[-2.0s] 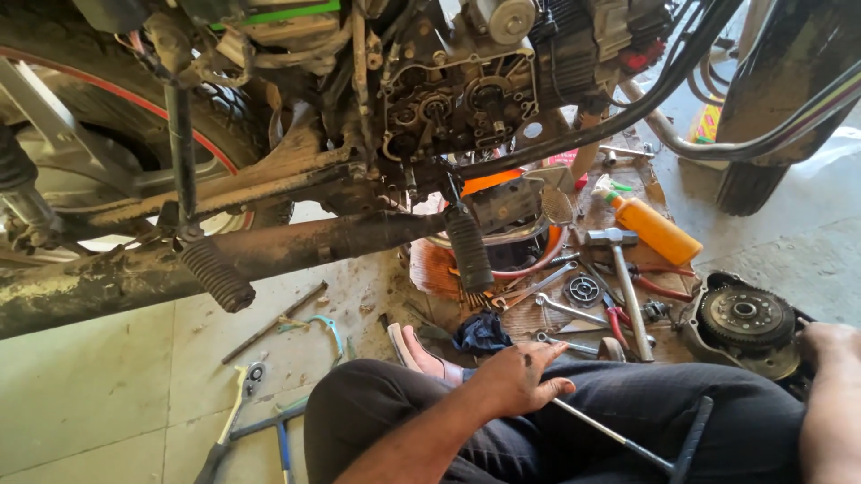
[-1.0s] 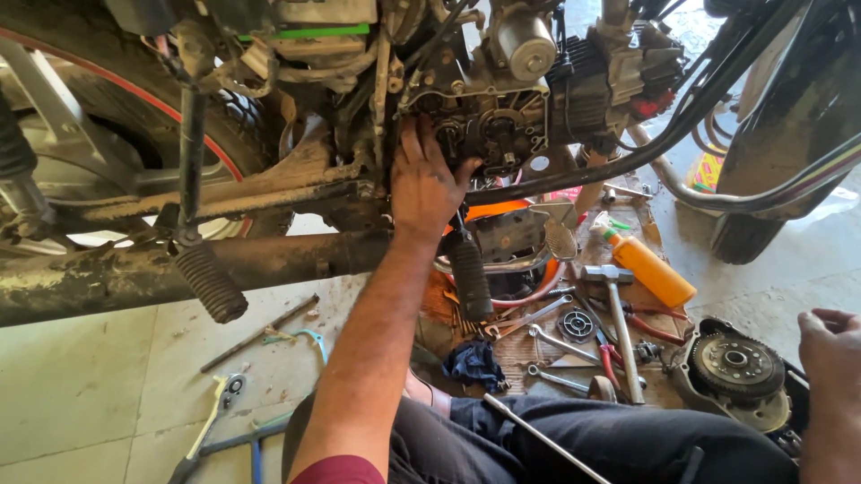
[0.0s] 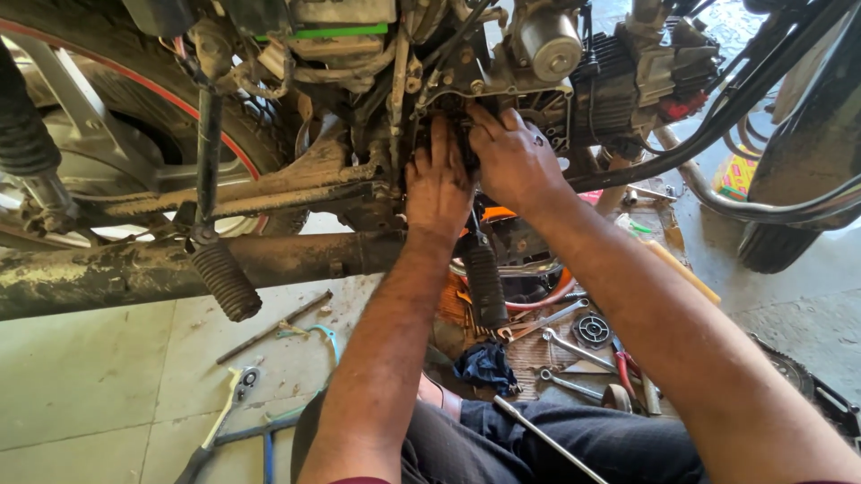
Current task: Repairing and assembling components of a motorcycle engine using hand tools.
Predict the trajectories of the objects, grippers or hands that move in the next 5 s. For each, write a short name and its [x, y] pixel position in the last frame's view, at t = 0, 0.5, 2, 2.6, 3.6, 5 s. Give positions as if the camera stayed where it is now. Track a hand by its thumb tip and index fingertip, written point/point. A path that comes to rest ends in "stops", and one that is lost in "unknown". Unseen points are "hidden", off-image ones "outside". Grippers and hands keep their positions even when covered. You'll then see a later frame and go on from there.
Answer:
left hand: [475, 173]/[443, 127] [459, 166]/[443, 121] [465, 164]/[449, 126] [481, 161]/[462, 123] [473, 167]/[454, 117] [473, 169]/[453, 115]
right hand: [490, 161]/[478, 139] [481, 140]/[473, 119] [454, 119]/[463, 110] [459, 117]/[464, 115] [657, 327]/[666, 319] [672, 334]/[671, 322]

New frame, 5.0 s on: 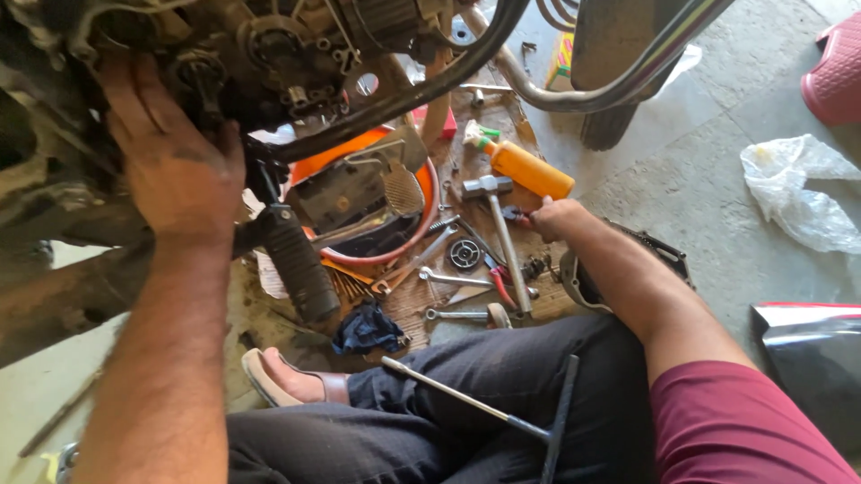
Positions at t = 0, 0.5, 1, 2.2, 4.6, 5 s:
orange-red handled combination pliers: [523, 218] [523, 207] [483, 231] [31, 141] [723, 302] [605, 252]
left hand: [227, 134]/[136, 66] [224, 138]/[161, 80] [227, 131]/[149, 69] [238, 142]/[204, 75] unknown
right hand: [533, 235]/[531, 223] [537, 217]/[552, 209] [539, 259]/[493, 237] [258, 151]/[194, 132] [733, 330]/[712, 321] [672, 298]/[617, 255]

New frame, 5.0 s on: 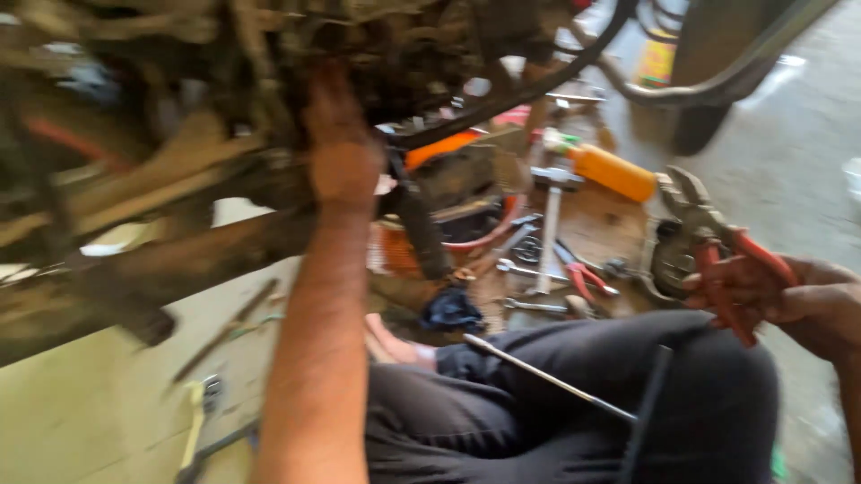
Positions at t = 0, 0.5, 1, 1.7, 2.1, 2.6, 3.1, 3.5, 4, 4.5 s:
orange-red handled combination pliers: [720, 245] [406, 109] [385, 82] [388, 81] [408, 111] [774, 258] [810, 328] [817, 308] [528, 182] [353, 109]
left hand: [354, 125]/[333, 70] [357, 132]/[332, 64] [363, 133]/[336, 63] [365, 133]/[340, 63] [370, 133]/[343, 63] [369, 119]/[327, 47] [361, 129]/[341, 95] [368, 123]/[333, 66] [353, 120]/[323, 52] [369, 113]/[353, 69]
right hand: [778, 308]/[718, 263] [441, 157]/[412, 141] [405, 131]/[403, 121] [400, 120]/[417, 121] [430, 162]/[427, 162] [786, 311]/[762, 293] [821, 363]/[792, 351] [829, 333]/[803, 324] [565, 228]/[515, 195] [397, 146]/[339, 95]

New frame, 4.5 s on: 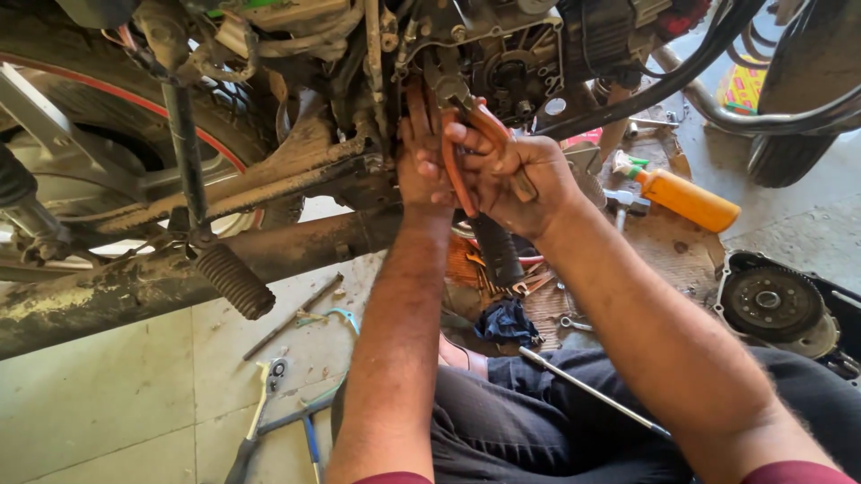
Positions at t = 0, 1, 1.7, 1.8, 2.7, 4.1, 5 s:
orange-red handled combination pliers: [467, 126] [455, 111] outside outside [765, 265] [463, 117] [513, 180]
left hand: [464, 127]/[454, 85] [459, 127]/[456, 88] [476, 138]/[448, 68] [474, 140]/[449, 74] [462, 143]/[436, 80] [463, 136]/[444, 87] [462, 139]/[439, 75]
right hand: [506, 163]/[454, 112] [481, 154]/[447, 116] outside outside [787, 290]/[725, 299] [473, 159]/[453, 139] [527, 255]/[516, 233]

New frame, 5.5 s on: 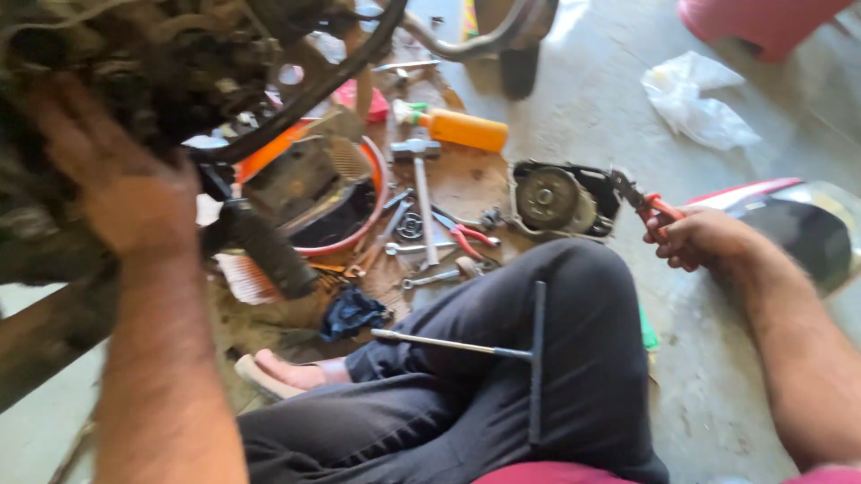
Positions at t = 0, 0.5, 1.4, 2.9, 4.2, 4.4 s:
orange-red handled combination pliers: [650, 208] [642, 225] [222, 179] [124, 148] [635, 221] [625, 206]
left hand: [184, 154]/[65, 85] [163, 167]/[76, 125] [153, 166]/[44, 98] [161, 159]/[67, 101] [147, 160]/[33, 101] [141, 149]/[16, 87]
right hand: [664, 240]/[652, 229] [659, 251]/[635, 241] [272, 220]/[237, 203] [189, 209]/[154, 191] [647, 245]/[632, 235] [633, 226]/[622, 221]

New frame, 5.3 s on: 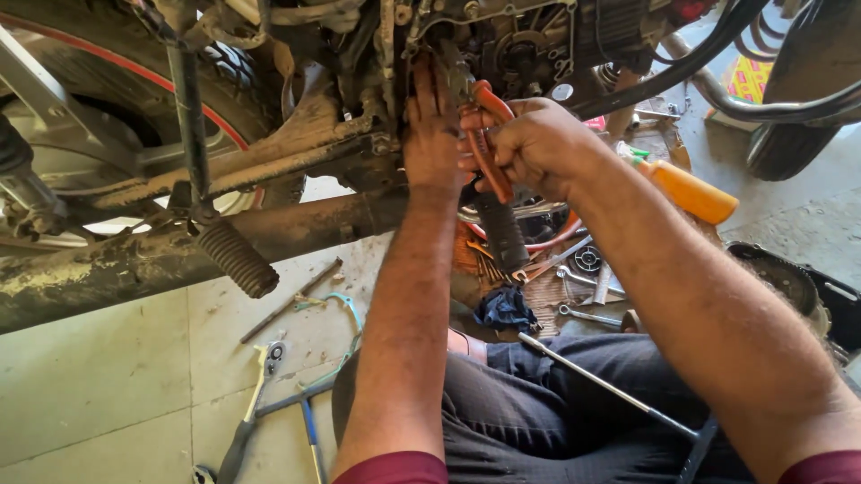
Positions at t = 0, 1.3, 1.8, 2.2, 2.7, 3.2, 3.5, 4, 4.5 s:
orange-red handled combination pliers: [479, 110] [646, 199] outside outside outside [669, 277] [605, 289] stops
left hand: [451, 151]/[436, 69] [446, 123]/[441, 58] [446, 126]/[415, 63] [429, 126]/[398, 73] [452, 122]/[424, 53] [452, 134]/[420, 55] [456, 131]/[415, 54] [457, 122]/[416, 55] [425, 127]/[416, 63]
right hand: [502, 153]/[469, 123] [670, 272]/[648, 233] outside outside outside [698, 313]/[677, 286] [630, 307]/[626, 312] [611, 305]/[622, 311] [599, 295]/[633, 313]

